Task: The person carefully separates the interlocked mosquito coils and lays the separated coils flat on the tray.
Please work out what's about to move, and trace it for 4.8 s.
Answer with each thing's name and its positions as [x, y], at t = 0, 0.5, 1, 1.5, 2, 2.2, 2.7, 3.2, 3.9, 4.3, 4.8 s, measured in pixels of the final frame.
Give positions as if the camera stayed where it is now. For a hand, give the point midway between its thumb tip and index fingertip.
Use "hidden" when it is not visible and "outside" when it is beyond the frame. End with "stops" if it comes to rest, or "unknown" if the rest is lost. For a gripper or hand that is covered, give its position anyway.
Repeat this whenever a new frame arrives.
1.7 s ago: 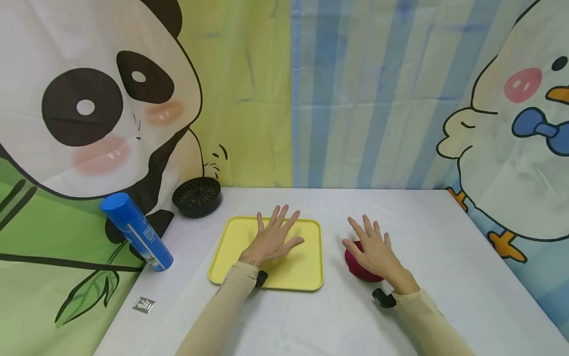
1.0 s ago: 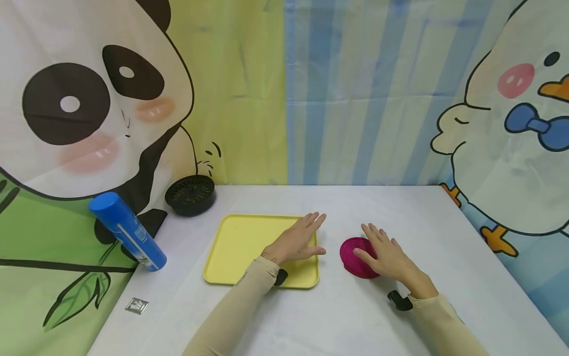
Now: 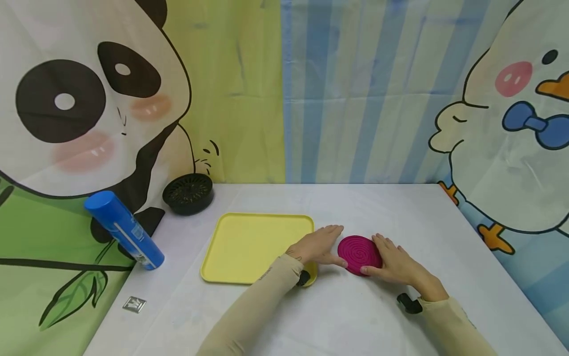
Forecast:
magenta spiral mosquito coil: [357, 254] [357, 254] [361, 254] [363, 254] [363, 256] [363, 255] [363, 253] [363, 250] [361, 238] [357, 234] [354, 231]
magenta spiral mosquito coil: [359, 255] [359, 255] [363, 255] [365, 255] [365, 257] [365, 256] [365, 254] [365, 251] [363, 239] [359, 235] [356, 232]
left hand: [344, 247] [350, 252] [351, 257] [354, 257] [355, 256] [355, 256] [356, 254] [357, 251] [352, 238] [340, 220] [336, 218]

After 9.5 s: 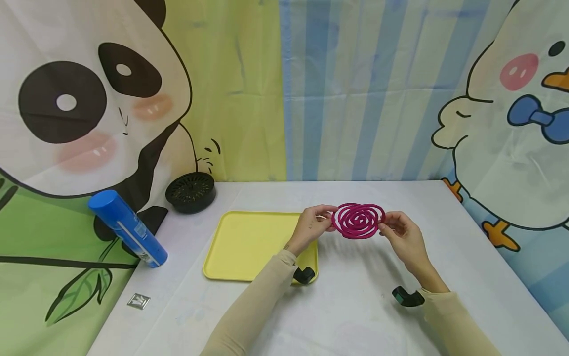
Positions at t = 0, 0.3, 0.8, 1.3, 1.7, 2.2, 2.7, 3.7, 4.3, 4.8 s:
magenta spiral mosquito coil: [354, 220] [353, 219] [354, 223] [353, 228] [355, 228] [357, 230] [358, 232] [356, 237] [353, 234] [350, 232]
left hand: [335, 215] [333, 215] [333, 215] [334, 217] [336, 218] [339, 219] [342, 224] [339, 226] stops

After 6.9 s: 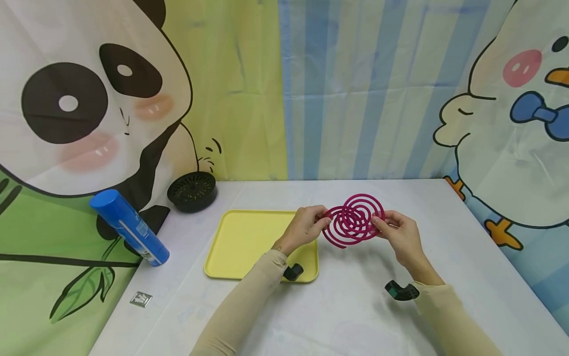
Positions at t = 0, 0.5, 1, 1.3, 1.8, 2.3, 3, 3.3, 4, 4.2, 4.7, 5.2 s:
magenta spiral mosquito coil: [343, 226] [338, 220] [338, 221] [336, 221] [334, 223] [333, 225] [332, 227] [332, 227] [329, 226] [328, 226] [319, 220] [313, 214]
left hand: [329, 221] [324, 217] [323, 217] [321, 217] [319, 218] [318, 219] [317, 222] [317, 222] [314, 222] [312, 221] [304, 217] [296, 211]

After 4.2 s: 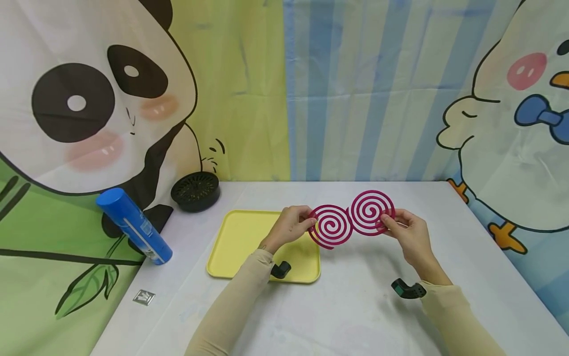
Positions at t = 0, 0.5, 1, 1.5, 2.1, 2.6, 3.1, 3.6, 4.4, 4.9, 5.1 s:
magenta spiral mosquito coil: [330, 226] [322, 221] [315, 214] [313, 214] [308, 216] [298, 219] [288, 221] [278, 223] [264, 227] [258, 231] [256, 232]
magenta spiral mosquito coil: [373, 213] [372, 212] [371, 213] [368, 214] [362, 214] [351, 215] [337, 219] [328, 222] [314, 229] [306, 233] [304, 234]
left hand: [315, 222] [306, 217] [299, 212] [297, 213] [291, 215] [282, 218] [272, 220] [262, 222] [249, 227] [241, 232] [239, 233]
right hand: [382, 216] [383, 215] [381, 217] [379, 216] [372, 217] [362, 217] [347, 222] [338, 224] [324, 231] [317, 234] [314, 235]

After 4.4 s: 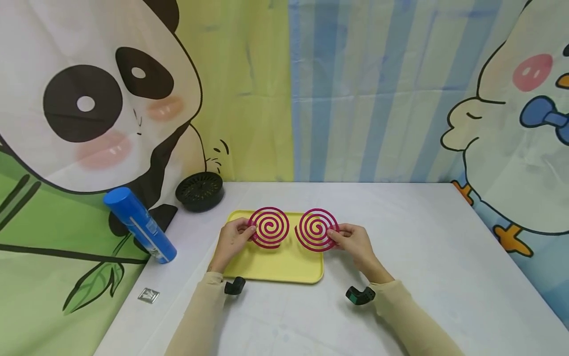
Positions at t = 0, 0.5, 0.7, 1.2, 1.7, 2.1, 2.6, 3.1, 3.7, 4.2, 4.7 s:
magenta spiral mosquito coil: [268, 227] [261, 231] [259, 232] [255, 236] [252, 239] [252, 240] [251, 240] [251, 240] [253, 239] [250, 240] [247, 240]
magenta spiral mosquito coil: [317, 229] [309, 233] [307, 234] [303, 237] [301, 239] [300, 239] [299, 240] [299, 240] [297, 240] [292, 242] [291, 242]
left hand: [253, 227] [245, 232] [243, 233] [239, 236] [236, 238] [236, 239] [233, 237] [231, 238] [255, 241] [255, 240] [273, 243]
right hand: [327, 231] [320, 234] [317, 235] [312, 238] [308, 238] [307, 237] [307, 236] [309, 234] [309, 234] [305, 235] [305, 238]

